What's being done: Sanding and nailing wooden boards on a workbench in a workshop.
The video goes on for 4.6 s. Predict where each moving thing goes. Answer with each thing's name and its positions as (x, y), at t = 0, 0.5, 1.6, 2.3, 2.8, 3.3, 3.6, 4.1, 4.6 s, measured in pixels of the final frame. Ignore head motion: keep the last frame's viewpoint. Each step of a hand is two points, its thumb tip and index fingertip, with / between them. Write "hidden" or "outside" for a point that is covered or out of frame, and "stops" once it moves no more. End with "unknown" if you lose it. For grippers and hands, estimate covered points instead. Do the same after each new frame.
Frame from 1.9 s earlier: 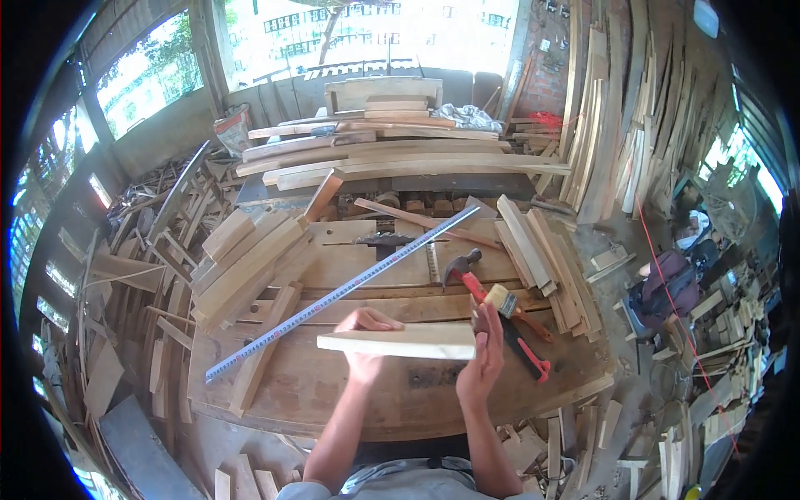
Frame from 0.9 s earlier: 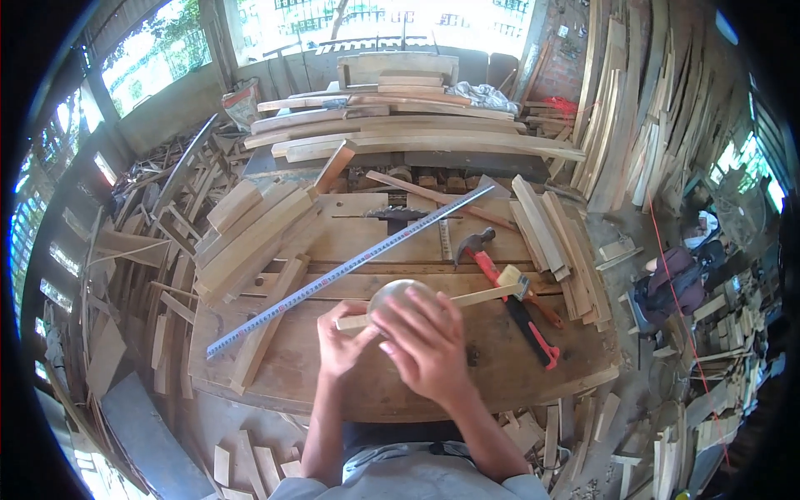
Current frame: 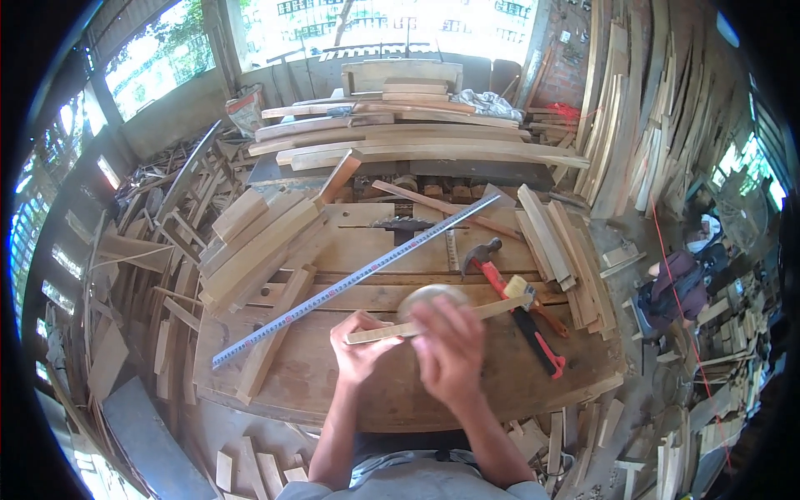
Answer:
flat pale wooden board: (440, 320) (442, 324) (430, 327) (450, 326) (421, 327) (432, 325) (421, 328) (431, 326) (444, 327)
round sandpaper disc: (434, 310) (402, 326) (491, 297) (404, 324) (477, 297) (498, 292) (447, 305) (500, 291) (494, 296)
right hand: (425, 338)/(417, 318) (399, 353)/(390, 334) (459, 322)/(457, 301) (398, 355)/(387, 333) (455, 324)/(452, 302) (467, 317)/(468, 295) (432, 332)/(427, 312) (472, 314)/(473, 293) (464, 325)/(462, 302)

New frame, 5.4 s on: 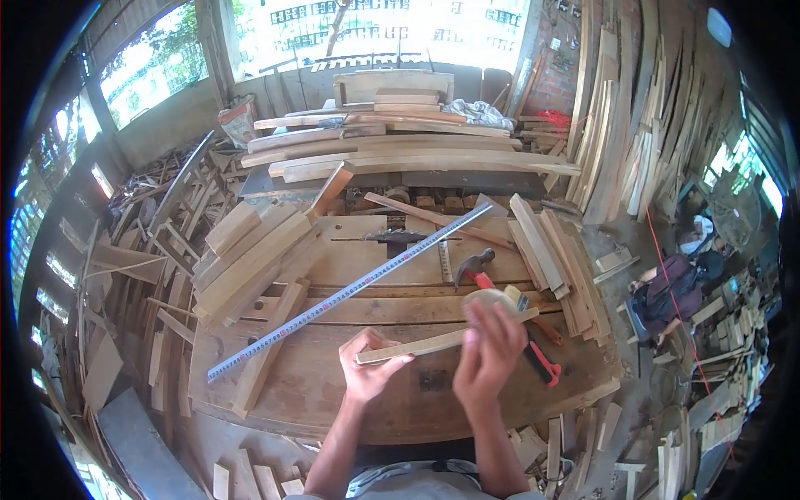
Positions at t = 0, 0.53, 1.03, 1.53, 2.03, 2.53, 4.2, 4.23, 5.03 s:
flat pale wooden board: (445, 341) (462, 334) (454, 334) (445, 336) (407, 348) (411, 342) (426, 323) (424, 322) (427, 312)
round sandpaper disc: (490, 310) (430, 328) (411, 336) (431, 329) (473, 314) (532, 310) (486, 279) (480, 281) (429, 298)
left hand: (412, 355)/(384, 357) (410, 353)/(383, 354) (400, 352)/(373, 354) (399, 352)/(373, 355) (379, 352)/(353, 353) (365, 343)/(348, 344) (416, 338)/(405, 324) (414, 335)/(401, 321) (394, 334)/(388, 309)
right hand: (457, 339)/(458, 315) (416, 359)/(410, 335) (407, 362)/(400, 342) (427, 356)/(419, 334) (451, 342)/(449, 319) (533, 320)/(530, 304) (453, 319)/(447, 285) (438, 324)/(432, 289) (402, 343)/(390, 313)

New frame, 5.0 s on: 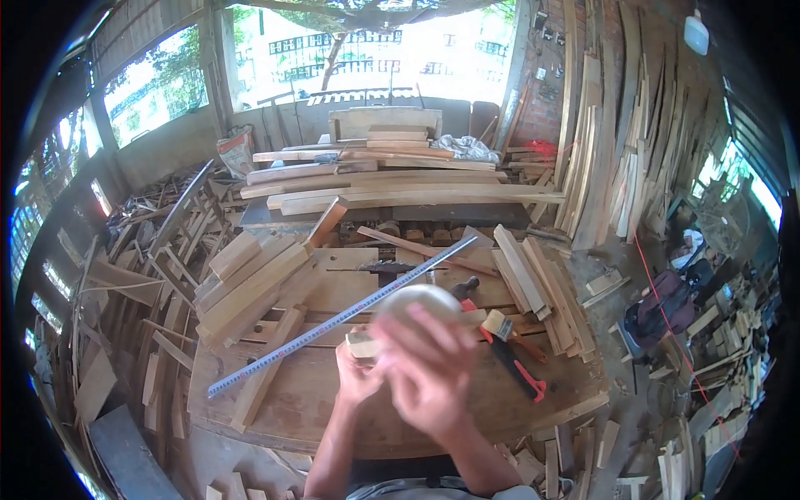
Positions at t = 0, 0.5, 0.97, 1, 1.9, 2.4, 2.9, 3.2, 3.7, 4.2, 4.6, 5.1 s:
flat pale wooden board: (419, 332) (413, 329) (409, 336) (410, 336) (431, 326) (410, 331) (412, 328) (417, 329) (421, 335) (444, 338) (431, 341) (421, 337)
round sandpaper disc: (419, 315) (409, 316) (464, 299) (468, 297) (372, 319) (458, 303) (464, 293) (482, 291) (433, 315) (411, 331) (430, 330) (470, 313)
left hand: (389, 353)/(383, 330) (389, 353)/(384, 335) (399, 349)/(392, 338) (401, 349)/(393, 337) (383, 339)/(376, 317) (396, 344)/(379, 338) (406, 338)/(399, 324) (404, 341)/(394, 330) (405, 352)/(391, 335) (399, 353)/(386, 342) (404, 351)/(385, 344) (410, 351)/(385, 347)
right hand: (395, 355)/(385, 327) (388, 351)/(377, 331) (429, 332)/(424, 307) (434, 329)/(430, 305) (362, 354)/(349, 324) (426, 337)/(423, 309) (428, 331)/(423, 303) (451, 320)/(446, 293) (407, 352)/(399, 327) (389, 369)/(382, 344) (407, 366)/(399, 344) (428, 352)/(426, 325)

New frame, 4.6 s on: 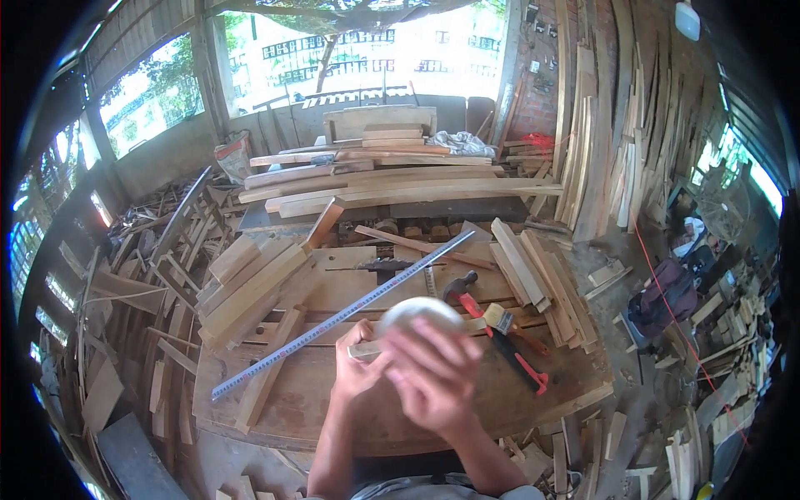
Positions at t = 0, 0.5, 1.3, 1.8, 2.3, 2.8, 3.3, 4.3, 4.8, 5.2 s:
flat pale wooden board: (425, 337) (415, 334) (407, 341) (436, 332) (410, 338) (392, 327) (389, 323) (536, 275) (499, 282) (516, 278)
round sandpaper disc: (421, 326) (460, 308) (444, 317) (393, 330) (473, 304) (475, 322) (463, 337) (437, 366) stops
left hand: (397, 349)/(378, 343) (404, 348)/(379, 345) (401, 346)/(374, 344) (387, 344)/(377, 334) (389, 348)/(369, 341) (366, 338)/(348, 333) (352, 339)/(351, 326) outside (226, 276)/(197, 247) (235, 270)/(218, 258)
right hand: (399, 364)/(390, 341) (419, 349)/(416, 321) (414, 353)/(409, 328) (379, 370)/(366, 343) (444, 340)/(442, 314) (447, 360)/(445, 336) (458, 364)/(457, 355) (587, 288)/(596, 281) (511, 339)/(523, 314) (526, 331)/(528, 311)

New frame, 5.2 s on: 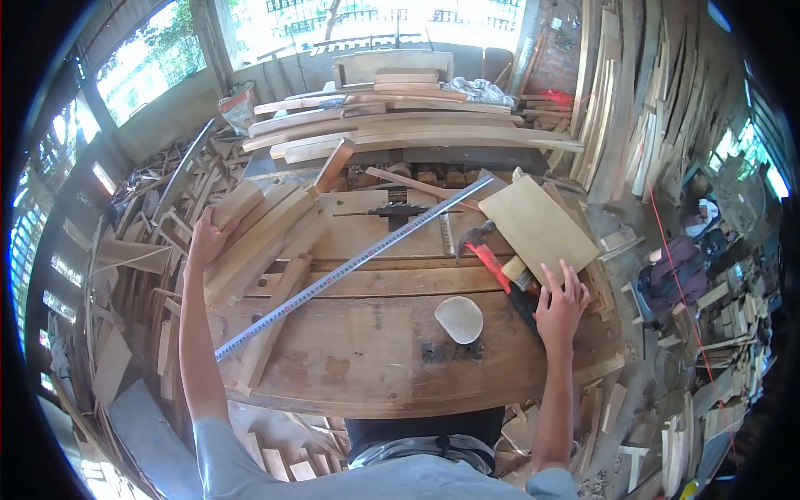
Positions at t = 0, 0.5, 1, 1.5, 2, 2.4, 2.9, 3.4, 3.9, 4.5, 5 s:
flat pale wooden board: (539, 230) (491, 246) stops
short wooden block: (236, 205) (362, 291) (405, 308) (413, 306) (414, 307) (412, 310) (410, 309) (414, 304) stops
red-handled claw hammer: (505, 282) (501, 274) (507, 279) (490, 303) (486, 311) (465, 322) (468, 329) (468, 314) (451, 320) (468, 306) (454, 306)
left hand: (232, 222)/(215, 212) (346, 315)/(336, 268) (393, 321)/(385, 295) (400, 305)/(396, 299) (403, 305)/(397, 300) (402, 306)/(396, 299) (403, 309)/(396, 299) (420, 327)/(398, 282) (418, 327)/(394, 291) stops
right hand: (540, 288)/(544, 267) (510, 299)/(521, 281) (521, 303)/(523, 293) (486, 341)/(493, 331) (500, 350)/(498, 307) (495, 356)/(484, 313) (480, 351)/(478, 314) (475, 344)/(465, 302) (472, 350)/(458, 309) (471, 338)/(462, 291) (468, 338)/(458, 293)

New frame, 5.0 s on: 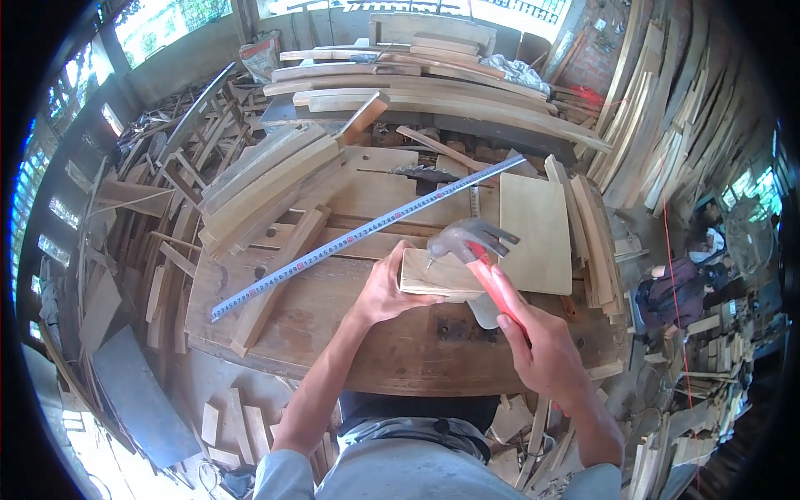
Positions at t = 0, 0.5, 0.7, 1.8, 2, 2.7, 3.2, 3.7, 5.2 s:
red-handled claw hammer: (496, 286) (518, 274) (498, 288) (490, 299) (488, 303) (505, 283) (496, 290) (518, 282) (494, 292)
right hand: (502, 322)/(501, 273) (523, 309)/(527, 252) (502, 320)/(504, 266) (498, 332)/(494, 286) (494, 334)/(494, 286) (508, 319)/(515, 265) (501, 327)/(497, 281) (519, 313)/(527, 262) (498, 328)/(495, 280)

